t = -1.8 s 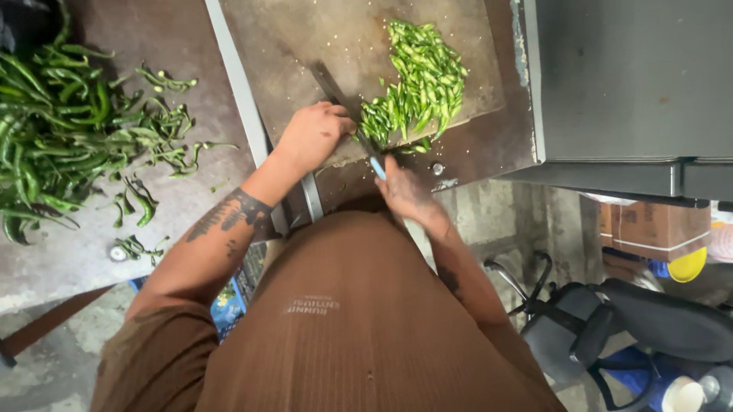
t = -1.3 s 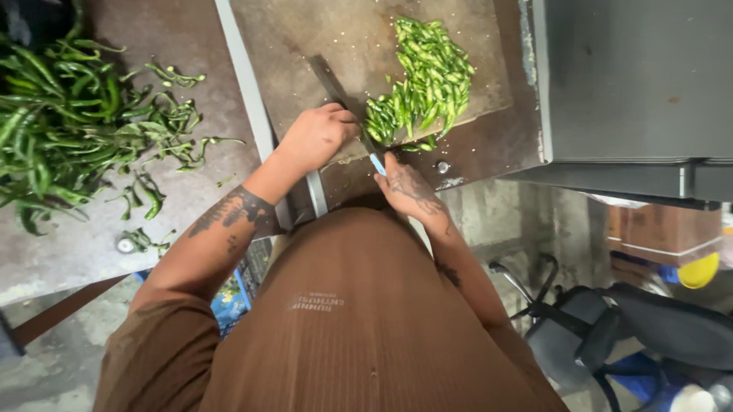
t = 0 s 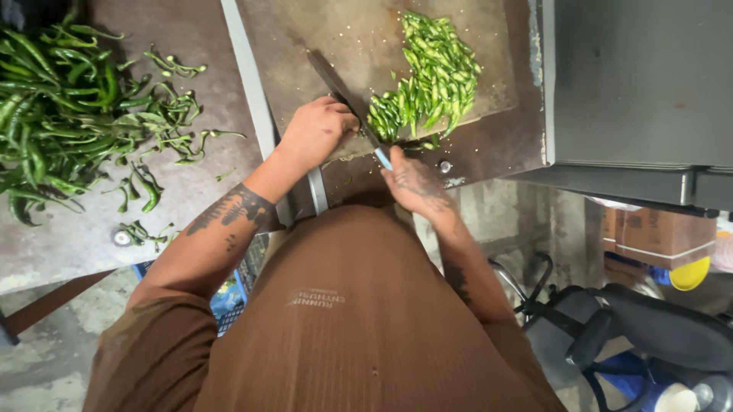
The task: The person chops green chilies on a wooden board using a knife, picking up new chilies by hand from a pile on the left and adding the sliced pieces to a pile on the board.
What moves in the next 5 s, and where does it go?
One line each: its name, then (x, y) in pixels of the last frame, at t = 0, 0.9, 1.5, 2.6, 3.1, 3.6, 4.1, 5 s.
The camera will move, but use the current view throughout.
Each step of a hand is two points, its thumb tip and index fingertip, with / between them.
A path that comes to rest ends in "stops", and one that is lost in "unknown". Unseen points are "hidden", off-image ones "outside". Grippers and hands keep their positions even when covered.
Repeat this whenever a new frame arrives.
knife with light blue handle: (356, 113) (397, 91) (330, 154) (354, 118) (361, 123) (350, 121) (339, 126) (346, 142)
green chili: hidden hidden hidden outside (271, 135) (329, 125) (326, 129) (320, 130)
left hand: (348, 133)/(353, 128) (213, 154)/(210, 147) (163, 204)/(160, 200) outside (254, 141)/(248, 126) (313, 127)/(317, 119) (307, 125)/(319, 122) (308, 132)/(313, 127)
right hand: (388, 175)/(400, 166) (417, 142)/(422, 149) (366, 192)/(374, 195) (370, 170)/(376, 167) (380, 172)/(387, 175) (381, 179)/(389, 166) (377, 189)/(387, 181) (372, 187)/(380, 178)

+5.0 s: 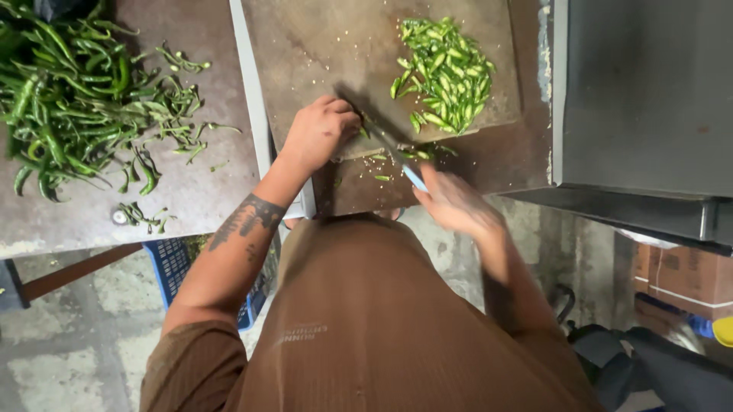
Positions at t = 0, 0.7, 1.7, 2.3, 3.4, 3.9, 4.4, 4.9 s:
knife with light blue handle: (386, 143) (356, 111) (383, 155) (400, 122) (382, 121) (382, 127) (361, 118) (369, 120)
left hand: (350, 130)/(355, 126) (350, 142)/(361, 133) (344, 133)/(351, 125) (260, 111)/(260, 94) (339, 99)/(325, 90) (340, 118)/(348, 107) (338, 122)/(349, 112) (346, 122)/(350, 112)
right hand: (409, 190)/(417, 181) (387, 180)/(397, 175) (404, 196)/(415, 188) (410, 171)/(416, 171) (401, 175)/(406, 170) (403, 183)/(412, 174) (396, 183)/(407, 174) (396, 182)/(408, 176)

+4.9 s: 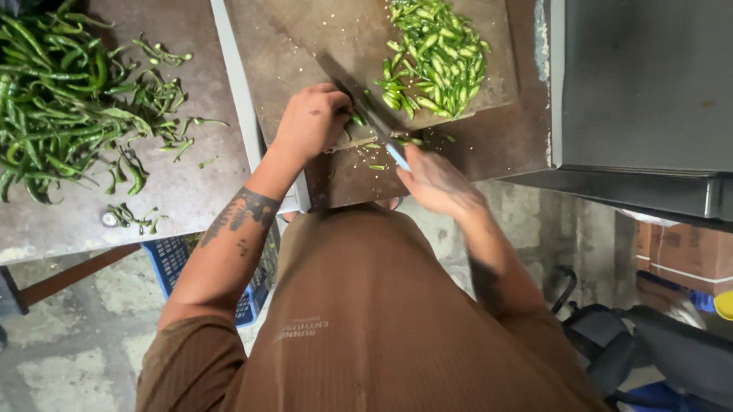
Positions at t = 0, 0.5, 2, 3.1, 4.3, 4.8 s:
knife with light blue handle: (368, 114) (359, 105) (358, 103) (391, 97) (391, 112) (383, 126)
left hand: (345, 118)/(348, 108) (346, 119)/(352, 108) (340, 127)/(343, 117) (316, 112)/(318, 103) (145, 186)/(143, 185) unknown
right hand: (399, 176)/(410, 170) (392, 165)/(403, 162) (387, 167)/(398, 163) (408, 158)/(417, 157) (409, 171)/(413, 171) (402, 174)/(406, 172)

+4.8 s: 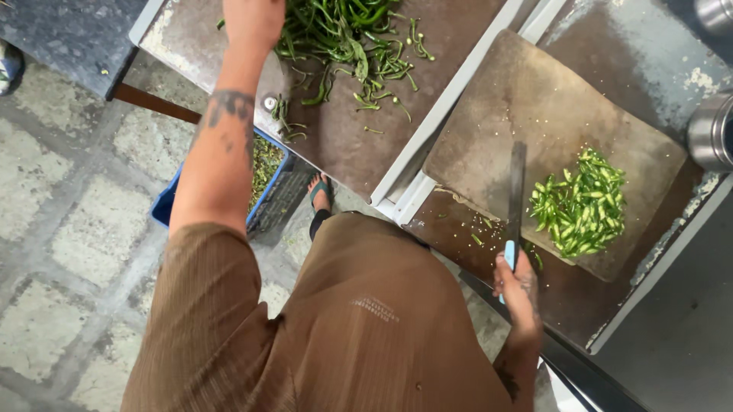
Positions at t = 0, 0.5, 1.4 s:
green chili: hidden outside (502, 192)

